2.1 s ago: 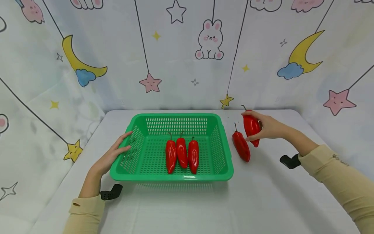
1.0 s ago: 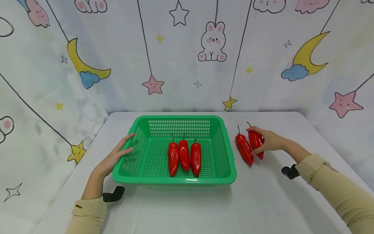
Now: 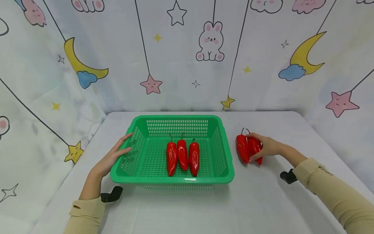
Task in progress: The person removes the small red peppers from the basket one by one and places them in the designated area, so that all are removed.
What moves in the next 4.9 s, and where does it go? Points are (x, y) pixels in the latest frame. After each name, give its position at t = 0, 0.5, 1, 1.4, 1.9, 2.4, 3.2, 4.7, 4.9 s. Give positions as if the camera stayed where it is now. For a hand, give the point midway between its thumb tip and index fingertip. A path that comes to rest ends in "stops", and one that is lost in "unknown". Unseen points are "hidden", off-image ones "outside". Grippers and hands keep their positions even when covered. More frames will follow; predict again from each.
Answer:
right hand: (250, 148) (249, 150) (249, 151) (248, 150) (250, 150) (253, 143) (242, 127) (201, 120) (197, 119)

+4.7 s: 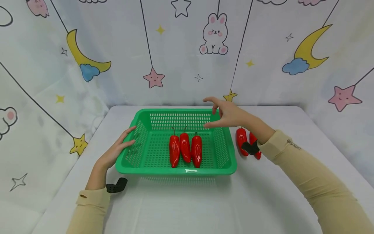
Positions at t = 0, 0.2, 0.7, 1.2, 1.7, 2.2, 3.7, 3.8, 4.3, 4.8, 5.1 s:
small red pepper: (174, 150) (174, 150) (174, 150) (174, 150) (174, 150) (174, 150) (172, 152) (172, 151) (173, 152) (172, 148) (171, 142)
right hand: (205, 114) (201, 113) (190, 113) (178, 118) (172, 125) (170, 135) (165, 149) (165, 150) (165, 152) (164, 147) (163, 142)

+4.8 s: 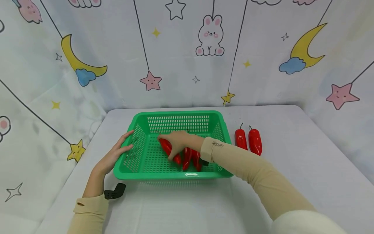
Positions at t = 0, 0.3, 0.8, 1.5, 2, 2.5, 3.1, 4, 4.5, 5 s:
small red pepper: (170, 151) (169, 145) (174, 136) (187, 130) (198, 128) (207, 128) (218, 127) (234, 125) (242, 124) (250, 124)
right hand: (162, 150) (161, 146) (168, 138) (180, 130) (190, 127) (200, 125) (210, 125) (228, 122) (236, 120) (245, 120)

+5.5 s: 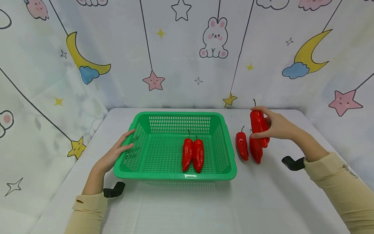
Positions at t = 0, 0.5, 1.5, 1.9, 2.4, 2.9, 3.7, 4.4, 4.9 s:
small red pepper: (259, 127) (264, 129) (266, 140) (265, 143) (268, 143) (268, 147) (264, 151) stops
right hand: (254, 123) (260, 125) (262, 136) (262, 139) (264, 139) (264, 142) (259, 144) (264, 141) (270, 134)

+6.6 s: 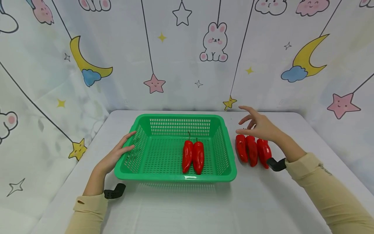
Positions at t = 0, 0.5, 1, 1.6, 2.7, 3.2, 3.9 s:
right hand: (239, 119) (227, 117) (220, 117) (208, 116) (180, 126) (176, 137) (178, 146)

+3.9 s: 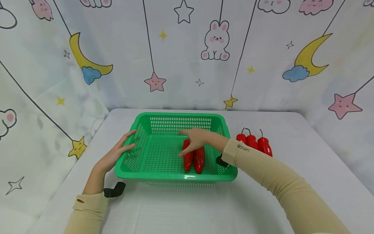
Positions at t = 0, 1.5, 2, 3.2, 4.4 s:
small red pepper: (188, 155) (184, 156) (184, 155) (188, 143) (212, 133)
right hand: (179, 145) (178, 155) (178, 152) (182, 141) (206, 129)

